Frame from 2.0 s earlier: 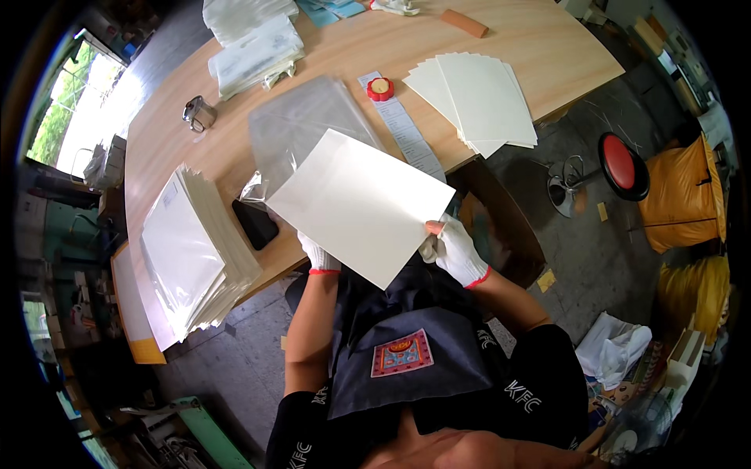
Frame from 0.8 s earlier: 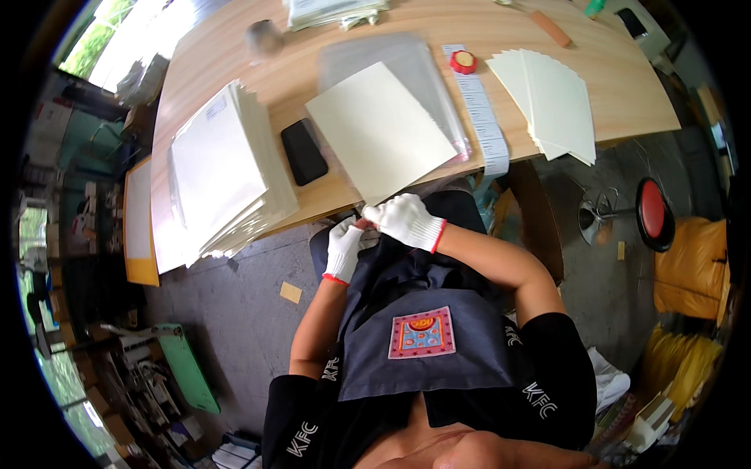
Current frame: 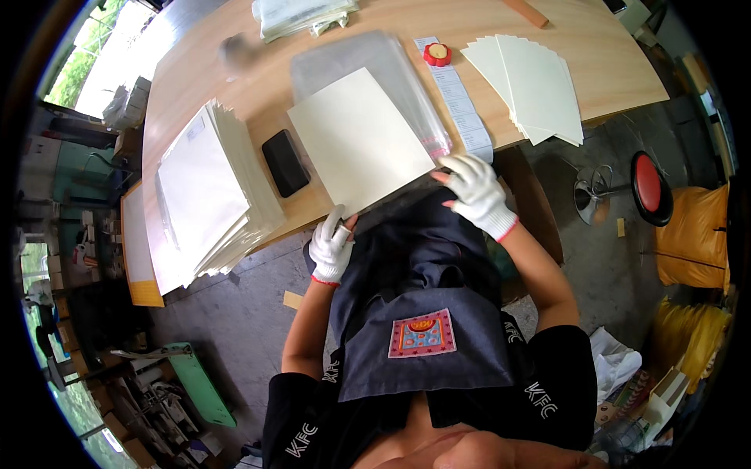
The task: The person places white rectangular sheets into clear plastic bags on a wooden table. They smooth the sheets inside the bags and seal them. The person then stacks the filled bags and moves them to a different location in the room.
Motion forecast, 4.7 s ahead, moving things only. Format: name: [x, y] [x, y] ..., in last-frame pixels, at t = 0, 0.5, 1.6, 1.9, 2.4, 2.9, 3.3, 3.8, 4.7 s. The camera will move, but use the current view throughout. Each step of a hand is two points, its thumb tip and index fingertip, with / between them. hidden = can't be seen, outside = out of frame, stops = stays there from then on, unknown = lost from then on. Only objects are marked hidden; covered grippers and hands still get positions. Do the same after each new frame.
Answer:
white rectangular sheet: [360, 138] [351, 150] [349, 148] [349, 148] [346, 150] [295, 158] [192, 192] [195, 184] [195, 184]
clear plastic bag: [358, 141] [348, 151] [347, 149] [347, 149] [344, 151] [292, 159] [190, 192] [195, 184] [195, 184]
small printed label: hidden hidden [476, 156] [446, 115] [350, 103] [272, 112] [194, 132] stops
left hand: [347, 228]/[349, 218] [329, 222]/[324, 220] [459, 182]/[460, 147] [471, 212]/[476, 166] [340, 233]/[347, 235] [287, 226]/[284, 228] [190, 270]/[183, 263] [253, 287]/[244, 281] [365, 161]/[359, 139]
right hand: [452, 199]/[451, 181] [422, 164]/[430, 155] [489, 160]/[495, 157] [455, 106]/[454, 101] [351, 92]/[355, 82] [386, 189]/[393, 197] [248, 200]/[262, 202] [531, 132]/[522, 131] [570, 114]/[568, 114]

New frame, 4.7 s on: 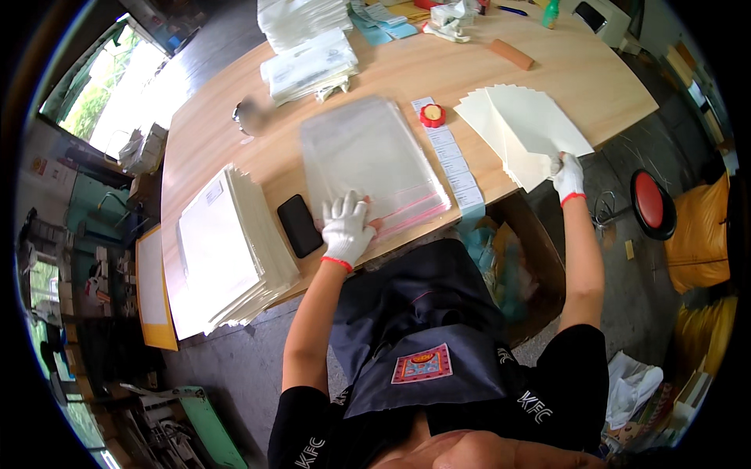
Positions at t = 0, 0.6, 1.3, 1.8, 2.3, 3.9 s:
white rectangular sheet: [534, 127] [427, 237] [424, 221] [397, 200] [378, 196] [382, 204]
clear plastic bag: [370, 168] [361, 163] [365, 195] [389, 204] [373, 201] [380, 209]
left hand: [371, 223]/[364, 203] [344, 202]/[347, 190] [375, 220]/[346, 212] [409, 272]/[415, 270] [371, 275]/[379, 279] [353, 289]/[359, 291]
right hand: [561, 152]/[559, 152] [495, 237]/[482, 230] [482, 248]/[476, 248] [449, 249]/[440, 238] [389, 277]/[390, 272] [540, 268]/[542, 263]

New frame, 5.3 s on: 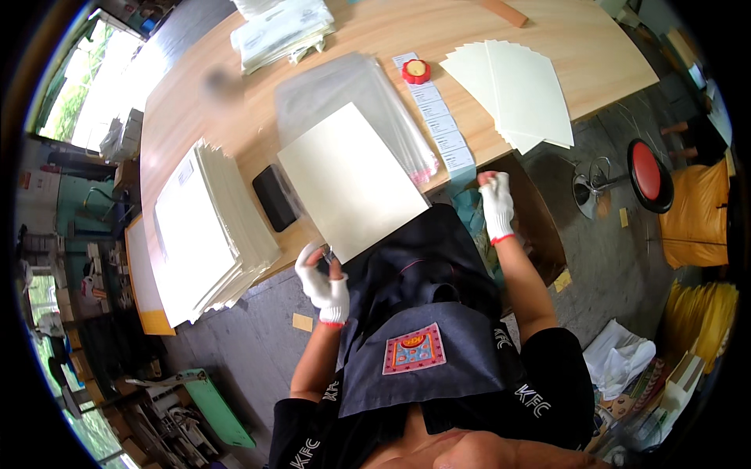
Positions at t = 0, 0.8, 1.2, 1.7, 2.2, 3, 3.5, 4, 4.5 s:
white rectangular sheet: [352, 181] [352, 181] [352, 181] [352, 181] [338, 182] [184, 241] stops
white rectangular sheet: [529, 93] [529, 93] [529, 93] [529, 93] [529, 93] [529, 93] [534, 93] [526, 88] [495, 105]
clear plastic bag: [349, 183] [349, 183] [349, 183] [349, 183] [334, 183] [184, 241] stops
strip of printed labels: [437, 114] [449, 136] [445, 135] [445, 125] stops
small printed label: hidden [475, 189] [496, 191] [349, 122] [318, 130] [177, 182] [184, 178] stops
left hand: [340, 257]/[322, 246] [451, 210]/[457, 177] [450, 212]/[457, 177] [387, 267]/[393, 262] [338, 255]/[346, 252] [200, 306]/[187, 302] [304, 301]/[295, 293] [330, 245]/[325, 228] [351, 206]/[343, 190]
right hand: [477, 177]/[482, 182] [491, 199]/[492, 191] [511, 188]/[514, 181] [353, 115]/[357, 114] [407, 147]/[423, 144] [250, 241]/[265, 249] [554, 147]/[548, 143] [559, 117]/[554, 120] [559, 138]/[551, 132]

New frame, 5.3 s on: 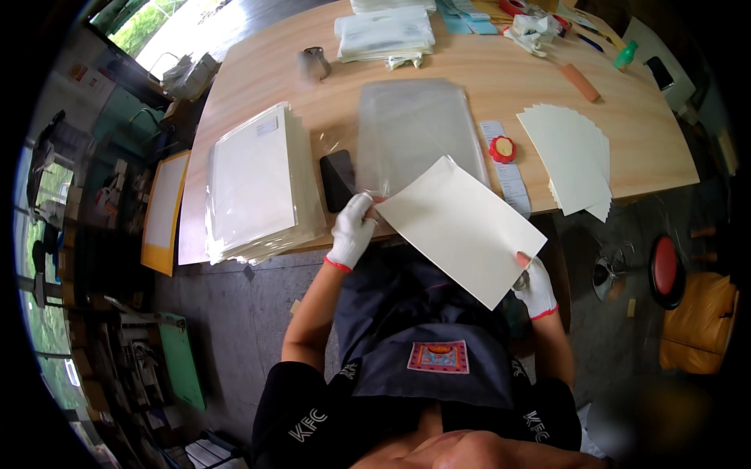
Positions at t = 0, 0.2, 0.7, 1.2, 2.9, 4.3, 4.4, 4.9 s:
white rectangular sheet: [462, 229] [451, 226] [441, 210] [424, 172] [429, 177] [408, 187] stops
clear plastic bag: [393, 164] [392, 177] [425, 203] [420, 176] [426, 181] [405, 188] stops
left hand: [371, 216]/[378, 206] [387, 229]/[376, 207] [424, 254]/[426, 248] [398, 246]/[402, 248] [380, 249]/[385, 258] [476, 256]/[484, 242] [491, 237]/[502, 217] [494, 240]/[504, 209]
right hand: [520, 250]/[511, 242] [506, 254]/[497, 255] [490, 242]/[488, 245] [447, 253]/[438, 251] [555, 309]/[557, 308] [524, 223]/[528, 213] [523, 222]/[526, 211] [539, 229]/[544, 227]

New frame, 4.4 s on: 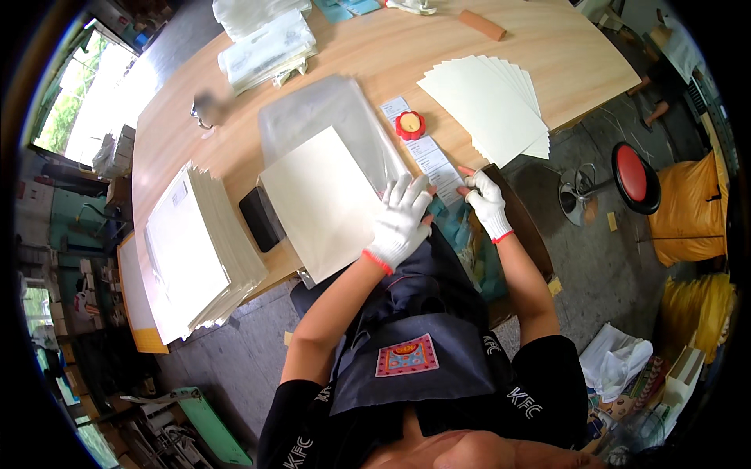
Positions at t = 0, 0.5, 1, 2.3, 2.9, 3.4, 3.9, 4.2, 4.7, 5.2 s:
white rectangular sheet: [325, 202] [325, 202] [325, 202] [186, 250] stops
white rectangular sheet: [482, 114] [482, 114] [482, 114] [482, 114] [486, 110] [488, 138] [468, 161] [403, 234] [395, 208] [377, 209]
clear plastic bag: [322, 204] [322, 204] [322, 204] [186, 250] stops
clear plastic bag: hidden hidden hidden [333, 152] [333, 152] [333, 152] [328, 153] [325, 151] [333, 172] [354, 199]
small printed label: [452, 193] [454, 195] [336, 150] [176, 191] stops
left hand: [425, 220]/[428, 196] [431, 220]/[431, 186] [385, 289]/[390, 278] [188, 324]/[180, 320] [294, 308]/[286, 298] [318, 252]/[316, 236] [325, 210]/[327, 192] [313, 201]/[315, 188] [317, 213]/[319, 195] [359, 241]/[360, 232]
right hand: [458, 190]/[457, 177] [473, 194]/[477, 190] [342, 140]/[344, 142] [242, 241]/[252, 249] [514, 157]/[511, 160] [521, 169]/[522, 172] [533, 200]/[521, 185] [480, 239]/[463, 231] [447, 246]/[441, 252] [429, 244]/[424, 246]

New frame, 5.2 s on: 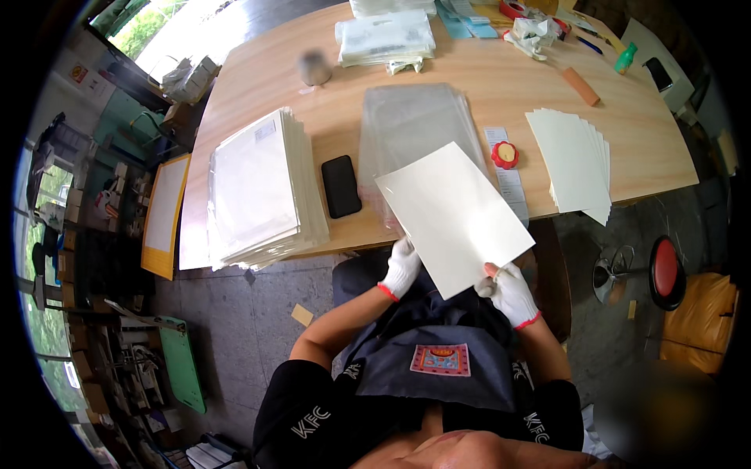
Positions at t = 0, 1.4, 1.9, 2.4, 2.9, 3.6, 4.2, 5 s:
white rectangular sheet: [454, 217] [422, 186] [419, 190] [410, 192] [410, 192] [410, 192] [410, 192] [338, 185]
clear plastic bag: [432, 202] [420, 191] [416, 191] [406, 193] [406, 193] [406, 193] [406, 193] [335, 186]
small printed label: hidden hidden hidden hidden [513, 216] [513, 224] [423, 145] hidden
left hand: [423, 241]/[426, 234] [380, 259]/[386, 266] [389, 259]/[385, 256] [372, 255]/[364, 245] [495, 224]/[503, 204] [493, 239]/[499, 218] [440, 298]/[443, 291] [323, 270]/[320, 268]
right hand: [488, 265]/[482, 265] [549, 309]/[556, 303] [474, 238]/[481, 233] [510, 225]/[512, 213] [520, 224]/[521, 231] [522, 233]/[527, 229] [431, 137]/[433, 136] [418, 229]/[424, 238]

